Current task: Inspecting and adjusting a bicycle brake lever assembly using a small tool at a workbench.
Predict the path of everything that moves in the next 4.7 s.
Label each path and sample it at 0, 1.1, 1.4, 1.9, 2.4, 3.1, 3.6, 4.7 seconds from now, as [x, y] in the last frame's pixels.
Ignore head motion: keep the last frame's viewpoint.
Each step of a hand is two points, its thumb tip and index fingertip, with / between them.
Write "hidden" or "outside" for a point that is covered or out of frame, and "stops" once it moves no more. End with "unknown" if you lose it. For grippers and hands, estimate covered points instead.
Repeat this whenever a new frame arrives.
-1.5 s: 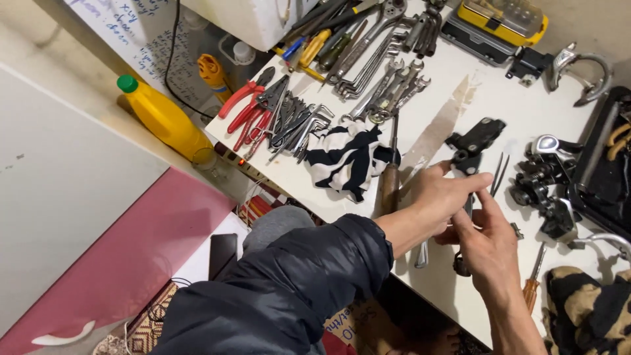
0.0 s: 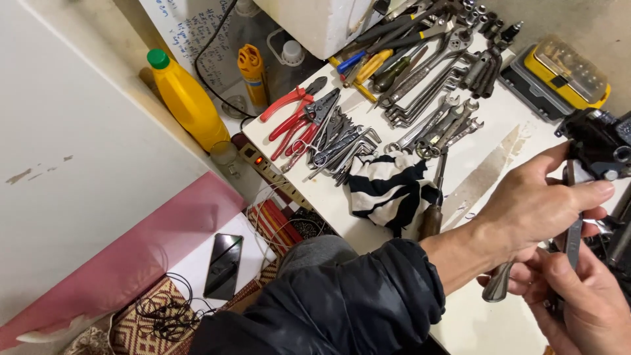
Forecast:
black brake master cylinder with silver lever: [590, 158] [607, 167] [594, 138] [583, 120] [559, 98] [556, 110] [591, 68] outside
steel socket-end wrench: [570, 247] [562, 260] [546, 254] [522, 258] [533, 242] [537, 246] [523, 230] [563, 301]
small black open-end wrench: hidden hidden hidden hidden hidden [360, 135] [464, 133] outside
left hand: [608, 184]/[605, 176] outside/[607, 214] [615, 180]/[583, 204] [600, 161]/[587, 176] [588, 140]/[575, 106] [582, 163]/[576, 100] [595, 118]/[569, 129] outside/[630, 242]
right hand: [554, 259]/[533, 242] [529, 256]/[518, 261] [598, 274]/[516, 210] [408, 168]/[408, 159] [361, 135]/[360, 123] [364, 133]/[362, 129] [482, 119]/[482, 111] outside

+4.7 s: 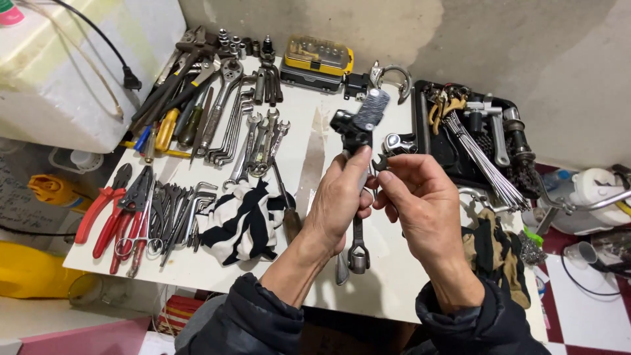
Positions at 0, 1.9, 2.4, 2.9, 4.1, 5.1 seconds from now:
black brake master cylinder with silver lever: [357, 135] [351, 137] [356, 129] [360, 122] [376, 158] [380, 155]
steel socket-end wrench: [358, 237] [362, 254] [370, 256] hidden [365, 257] [367, 253]
small black open-end wrench: [383, 176] [410, 218] hidden hidden [408, 185] [405, 210]
left hand: [367, 148]/[371, 163] [342, 147]/[364, 148] [351, 167]/[359, 148] [366, 152]/[374, 143] [351, 151]/[384, 172] [355, 150]/[376, 179]
right hand: [384, 174]/[389, 160] [407, 166]/[399, 183] unknown

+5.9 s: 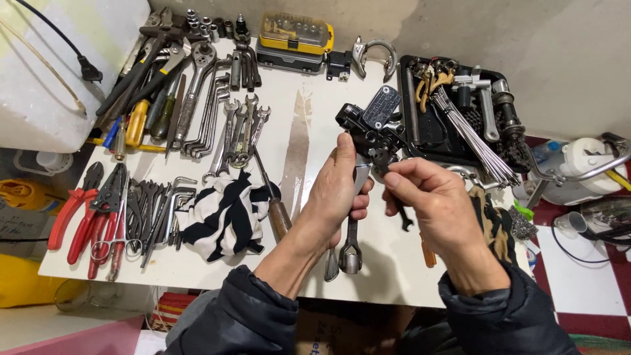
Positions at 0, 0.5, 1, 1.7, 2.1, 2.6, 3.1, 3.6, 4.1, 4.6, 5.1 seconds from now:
black brake master cylinder with silver lever: [367, 133] [374, 135] [385, 145] [383, 137] [386, 137] [408, 163] [395, 139] [396, 137] [393, 139] [396, 147] [388, 138]
steel socket-end wrench: [352, 237] [358, 238] [351, 243] [364, 238] [364, 237] [346, 251] [369, 240] [378, 243] [374, 240] [355, 242] [370, 239]
small black open-end wrench: [396, 199] [400, 192] [417, 180] [402, 197] [404, 199] [431, 188] [406, 205] [395, 214] [416, 205] [429, 180] [406, 208]
left hand: [340, 131]/[362, 163] [348, 134]/[369, 165] [359, 137]/[378, 171] [358, 135]/[378, 166] [361, 135]/[379, 165] [380, 151]/[394, 182] [371, 138]/[390, 169] [373, 147]/[385, 160] [371, 143]/[388, 168] [373, 142]/[390, 175] [366, 138]/[384, 171]
right hand: [388, 176]/[382, 171] [391, 172]/[387, 171] [415, 177]/[411, 177] [395, 175]/[390, 177] [399, 174]/[393, 178] [422, 187]/[417, 185] [404, 181]/[397, 183] [402, 182]/[393, 193] [407, 180]/[402, 186] [420, 187]/[418, 176] [398, 182]/[393, 184]

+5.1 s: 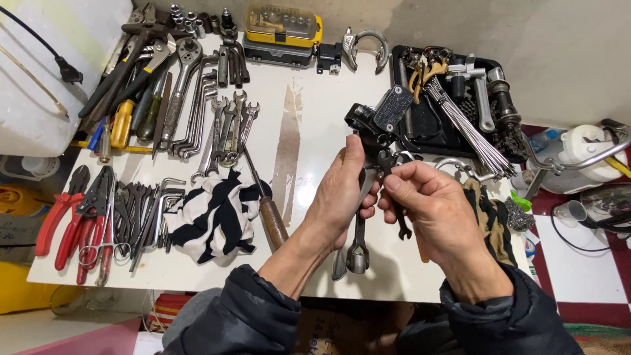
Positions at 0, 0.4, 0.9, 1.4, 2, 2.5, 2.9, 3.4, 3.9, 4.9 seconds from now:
black brake master cylinder with silver lever: [375, 132] [380, 132] [387, 143] [377, 131] [381, 140] [385, 141] [383, 133] [384, 135] [397, 150] [393, 144]
steel socket-end wrench: [359, 237] [365, 235] [344, 243] [361, 235] [359, 244] [352, 244] [364, 237] [373, 237] [344, 247] [361, 244]
small black open-end wrench: [396, 204] [390, 208] [417, 179] [395, 211] [408, 180] [414, 193] [391, 213] [393, 219] [417, 183] [410, 188]
left hand: [352, 133]/[372, 166] [357, 138]/[377, 166] [361, 136]/[377, 171] [350, 132]/[372, 162] [356, 138]/[386, 172] [362, 139]/[384, 172] [357, 137]/[375, 167] [362, 147]/[380, 165] [371, 141]/[387, 182] [367, 140]/[386, 177]
right hand: [387, 177]/[383, 179] [382, 180]/[385, 184] [406, 176]/[402, 167] [393, 175]/[383, 182] [399, 177]/[392, 177] [409, 180]/[399, 180] [388, 178]/[384, 182] [392, 176]/[389, 187] [410, 182]/[398, 179] [405, 175]/[396, 175]

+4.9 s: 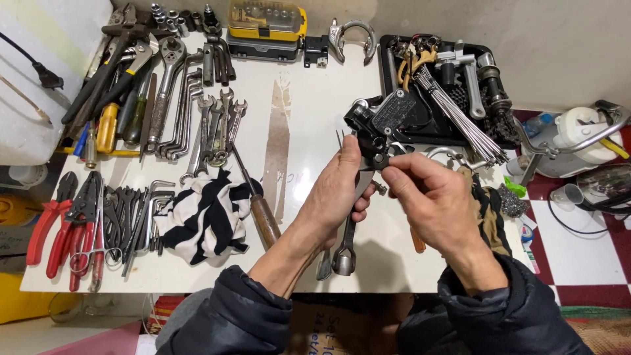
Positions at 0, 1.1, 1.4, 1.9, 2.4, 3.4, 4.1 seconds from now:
small black open-end wrench: [396, 179] [388, 207] [399, 187] [413, 194] [381, 210] [406, 194] [371, 209]
right hand: [391, 167]/[382, 168] [383, 171]/[375, 182] [394, 171]/[387, 177] [404, 181]/[399, 186] [384, 173]/[380, 187] [402, 176]/[389, 182] [385, 174]/[374, 188]

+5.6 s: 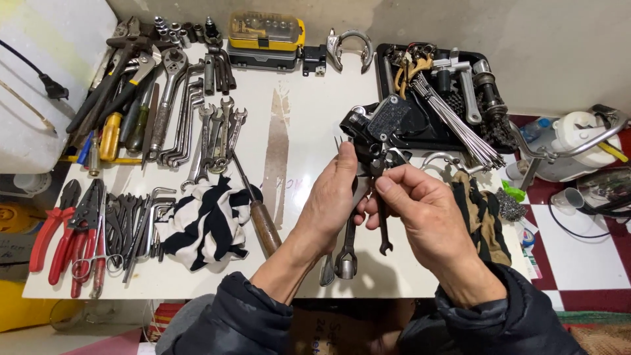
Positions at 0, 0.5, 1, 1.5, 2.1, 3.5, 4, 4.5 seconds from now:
black brake master cylinder with silver lever: [369, 138] [384, 150] [378, 141] [377, 140] [379, 140] [388, 146] stops
small black open-end wrench: [382, 212] [408, 179] [390, 215] [396, 211] [400, 212] [401, 218] [408, 215] [412, 215]
left hand: [349, 140]/[374, 187] [358, 144]/[373, 188] [354, 142]/[372, 181] [356, 142]/[370, 176] [357, 144]/[374, 179] [365, 145]/[381, 185] [368, 147]/[384, 181] [370, 147]/[384, 181]
right hand: [377, 180]/[369, 185] [403, 174]/[391, 175] [390, 185]/[381, 188] [391, 177]/[383, 181] [392, 178]/[384, 183] [397, 189]/[395, 195] [401, 185]/[399, 191] [405, 186]/[404, 190]

